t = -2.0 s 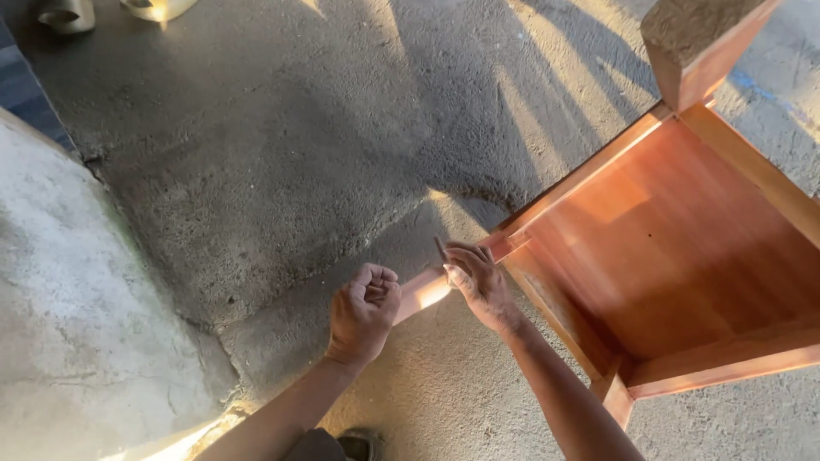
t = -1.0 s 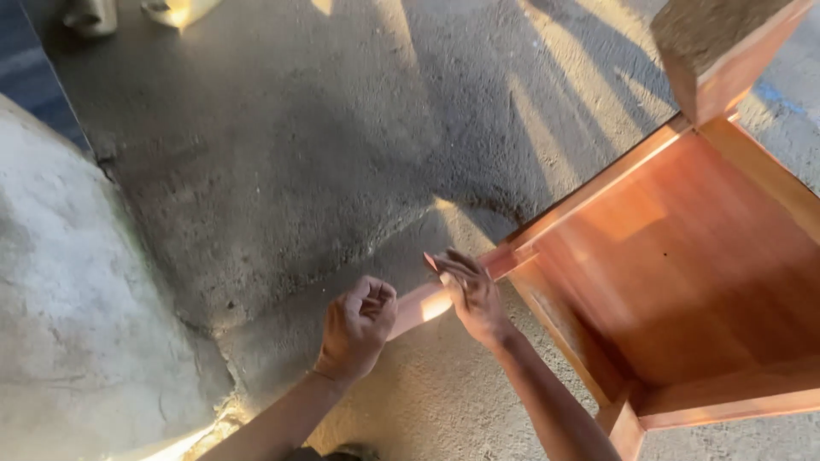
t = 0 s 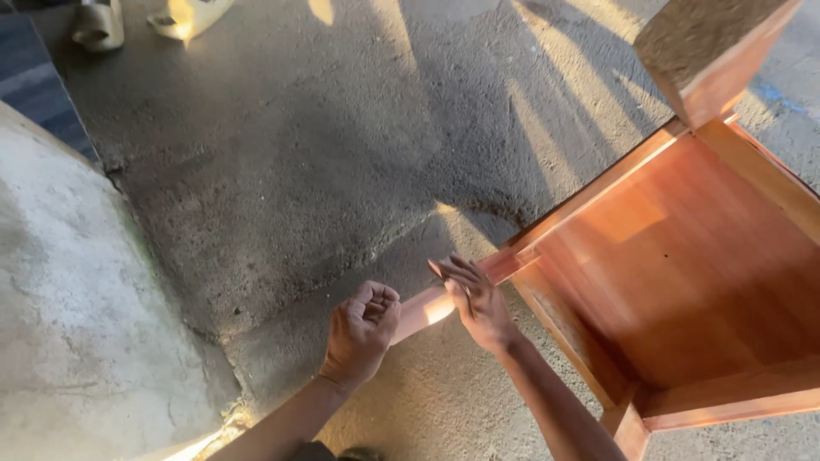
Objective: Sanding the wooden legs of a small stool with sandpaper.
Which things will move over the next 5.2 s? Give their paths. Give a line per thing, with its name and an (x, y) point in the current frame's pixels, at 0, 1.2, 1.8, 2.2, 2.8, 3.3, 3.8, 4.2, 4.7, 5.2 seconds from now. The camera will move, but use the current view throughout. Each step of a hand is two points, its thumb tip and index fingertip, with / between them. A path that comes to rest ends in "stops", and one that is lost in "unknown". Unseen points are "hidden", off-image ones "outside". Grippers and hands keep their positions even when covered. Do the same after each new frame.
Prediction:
folded piece of sandpaper: (438, 270) (440, 267) (446, 260) (438, 267) (505, 304) (434, 284) (430, 280) (430, 285) (434, 276) (406, 304)
left hand: (396, 302)/(393, 300) (395, 299)/(392, 297) (397, 298)/(393, 294) (393, 299)/(391, 295) (393, 305)/(391, 300) (386, 304)/(388, 294) (384, 303)/(385, 293) (383, 299)/(384, 291) (381, 300)/(382, 288) (376, 298)/(376, 282)
right hand: (454, 294)/(437, 272) (456, 286)/(434, 260) (457, 277)/(444, 262) (449, 278)/(438, 262) (509, 304)/(493, 296) (442, 291)/(432, 282) (433, 293)/(425, 269) (433, 292)/(425, 272) (426, 286)/(421, 267) (411, 313)/(404, 284)

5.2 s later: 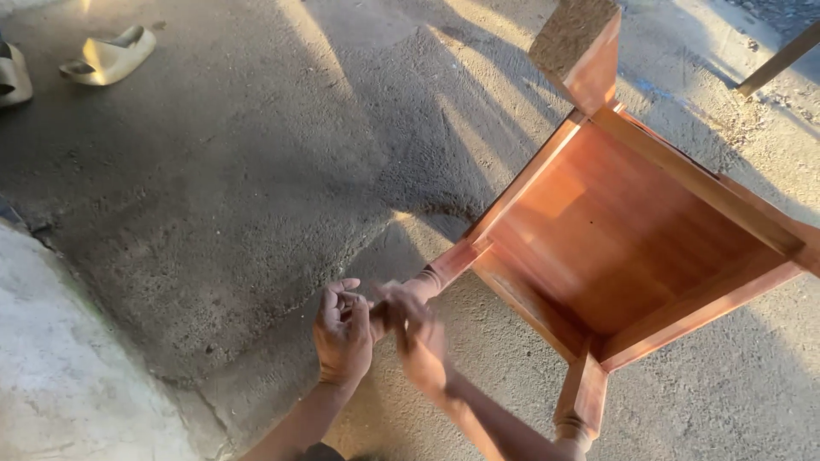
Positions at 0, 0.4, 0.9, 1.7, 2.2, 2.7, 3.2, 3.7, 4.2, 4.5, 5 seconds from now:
folded piece of sandpaper: (388, 297) (446, 276) (406, 260) (423, 268) (404, 262) (412, 272) (417, 267) (492, 286) (454, 316) (442, 302) (505, 276)
left hand: (359, 298)/(356, 283) (364, 303)/(359, 287) (367, 300)/(359, 283) (370, 300)/(359, 279) (368, 296)/(359, 279) (369, 299)/(361, 278) (372, 302)/(363, 284) (377, 308)/(384, 299) (442, 370)/(442, 315) (426, 318)/(431, 314) (425, 334)/(405, 303)
right hand: (394, 304)/(383, 280) (445, 275)/(426, 268) (413, 265)/(399, 255) (430, 274)/(416, 268) (413, 271)/(400, 270) (428, 280)/(413, 270) (423, 271)/(411, 268) (503, 279)/(491, 272) (454, 316)/(451, 306) (486, 331)/(490, 281) (490, 288)/(482, 289)

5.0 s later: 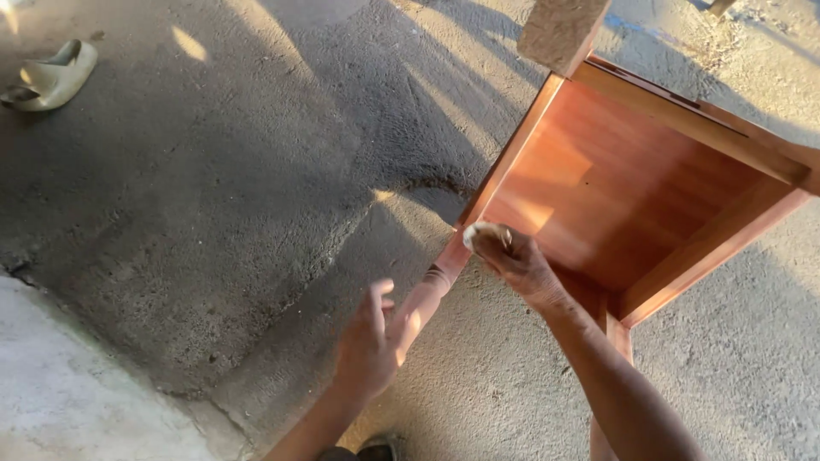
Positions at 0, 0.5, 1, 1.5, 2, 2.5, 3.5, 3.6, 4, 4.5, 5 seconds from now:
folded piece of sandpaper: (484, 238) (445, 280) (439, 272) (440, 270) (444, 280) (450, 275) (423, 260) (423, 275) (456, 332) (453, 298) (450, 294)
left hand: (412, 308)/(388, 281) (405, 310)/(387, 285) (406, 310)/(382, 284) (409, 317)/(385, 289) (405, 323)/(382, 294) (406, 310)/(384, 285) (406, 316)/(383, 287) (401, 325)/(402, 290) (416, 314)/(412, 299) (415, 311)/(411, 297) (412, 308)/(408, 295)
right hand: (471, 253)/(465, 255) (431, 273)/(441, 275) (436, 265)/(443, 269) (440, 270)/(442, 274) (439, 275)/(439, 276) (446, 271)/(455, 275) (421, 262)/(428, 270) (424, 261)/(429, 272) (459, 315)/(458, 315) (450, 288)/(449, 298) (453, 283)/(452, 291)

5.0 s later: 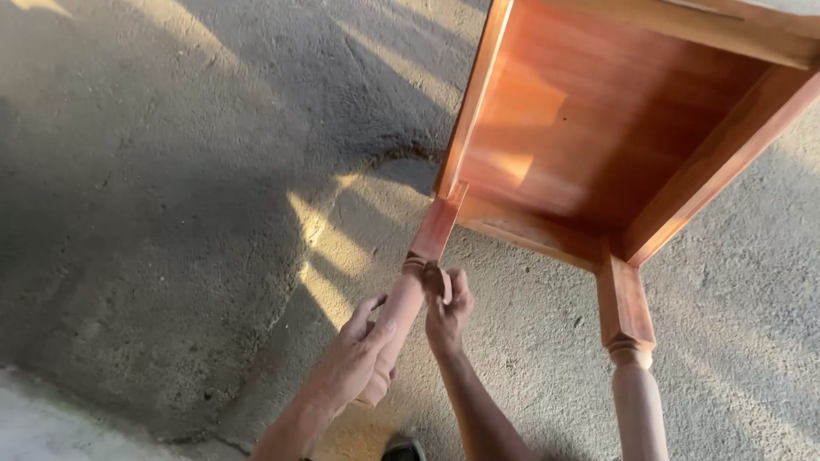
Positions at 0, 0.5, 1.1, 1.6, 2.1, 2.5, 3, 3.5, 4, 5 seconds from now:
folded piece of sandpaper: (438, 282) (453, 296) (404, 255) (421, 246) (395, 260) (410, 228) (416, 253) (411, 249) (475, 257) (449, 295)
left hand: (392, 318)/(389, 299) (395, 323)/(394, 302) (391, 313)/(412, 318) (386, 305)/(414, 322) (379, 296)/(410, 308) (379, 296)/(405, 302) (377, 297)/(409, 308) (380, 298)/(413, 307) (384, 286)/(415, 311) (388, 299)/(417, 317)
right hand: (439, 268)/(440, 278) (453, 290)/(454, 293) (405, 247)/(421, 242) (409, 255)/(417, 250) (390, 263)/(406, 255) (411, 239)/(413, 230) (393, 258)/(403, 254) (400, 244)/(414, 246) (455, 255)/(473, 257) (449, 279)/(455, 287)

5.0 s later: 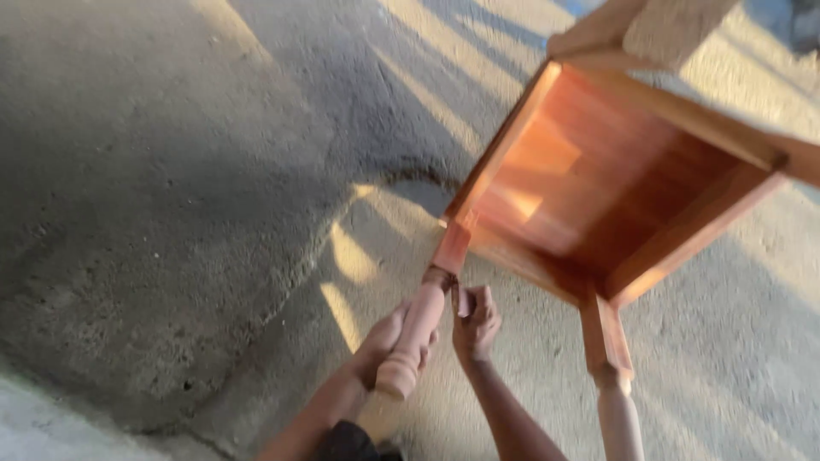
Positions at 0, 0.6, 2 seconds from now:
folded piece of sandpaper: (461, 300) (457, 276) (428, 271)
left hand: (410, 295)/(434, 316) (405, 292)/(431, 311) (406, 321)/(421, 330)
right hand: (463, 285)/(468, 293) (459, 258)/(463, 264) (419, 275)/(424, 271)

